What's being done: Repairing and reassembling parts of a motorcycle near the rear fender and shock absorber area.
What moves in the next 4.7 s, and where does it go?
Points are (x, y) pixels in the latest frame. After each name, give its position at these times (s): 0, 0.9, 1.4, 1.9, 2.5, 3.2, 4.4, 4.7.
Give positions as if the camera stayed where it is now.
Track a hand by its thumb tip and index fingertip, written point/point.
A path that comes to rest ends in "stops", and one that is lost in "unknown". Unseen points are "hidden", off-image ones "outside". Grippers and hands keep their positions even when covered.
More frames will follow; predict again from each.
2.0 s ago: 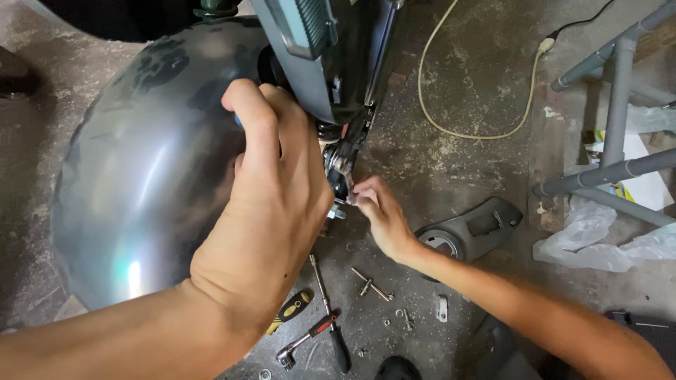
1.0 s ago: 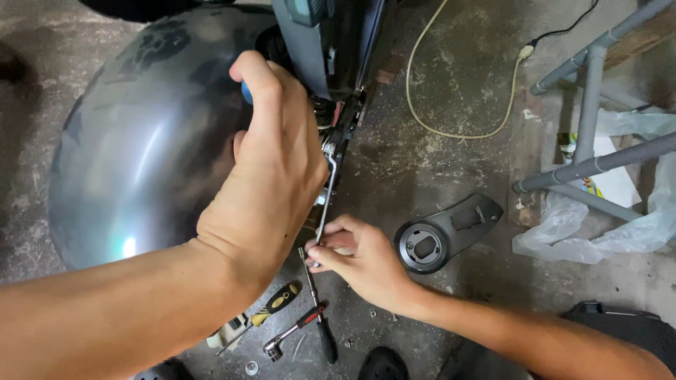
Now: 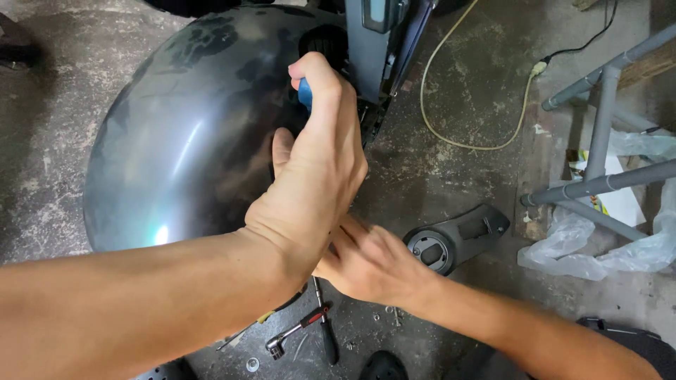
silver offset ring wrench: hidden hidden (349, 210) (392, 113) (380, 131) (348, 195) (405, 120) (403, 102)
blue-handled screwdriver: (305, 94) (301, 86) (302, 86) (294, 83) (293, 83) (294, 81) (297, 83) (298, 84)
left hand: (277, 129)/(295, 102) (266, 127)/(290, 106) (263, 125)/(283, 105) (263, 128)/(287, 97) (263, 129)/(285, 101) (261, 122)/(285, 94) (265, 123)/(290, 97) (267, 121)/(289, 95)
right hand: (312, 262)/(311, 236) (318, 228)/(335, 198) (326, 215)/(349, 190) (435, 66)/(412, 79) (416, 98)/(404, 117) (352, 212)/(350, 211) (380, 141)/(379, 129) (381, 140)/(371, 131)

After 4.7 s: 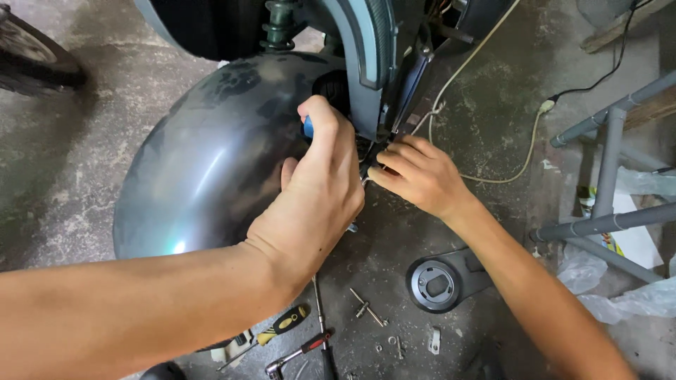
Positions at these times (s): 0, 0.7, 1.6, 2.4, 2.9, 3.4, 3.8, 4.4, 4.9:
silver offset ring wrench: (407, 140) (379, 174) (380, 182) (412, 145) (413, 127) (374, 177) (375, 194) (379, 178) (413, 129)
right hand: (385, 174)/(376, 166) (375, 174)/(375, 166) (377, 189)/(382, 174) (390, 179)/(374, 164) (387, 168)/(376, 162) (371, 184)/(373, 176) (366, 198)/(370, 182) (380, 185)/(379, 174) (395, 170)/(377, 160)

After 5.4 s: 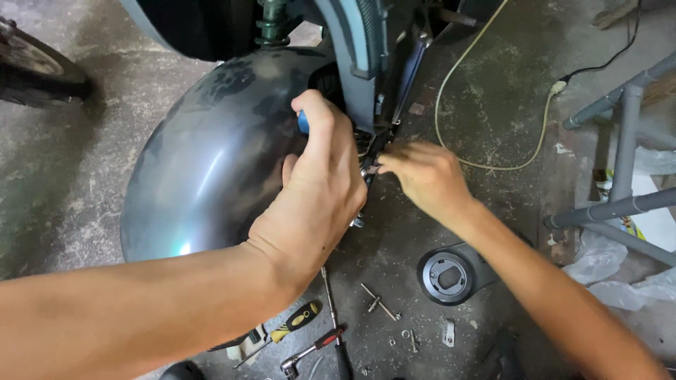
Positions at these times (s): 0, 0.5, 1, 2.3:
silver offset ring wrench: (378, 169) (378, 185) (385, 181) (410, 153)
left hand: (284, 155)/(302, 132) (283, 157)/(301, 139) (287, 152)/(307, 130) (296, 156)/(318, 131)
right hand: (390, 166)/(382, 161) (367, 194)/(373, 183) (389, 184)/(393, 170) (395, 178)/(386, 165)

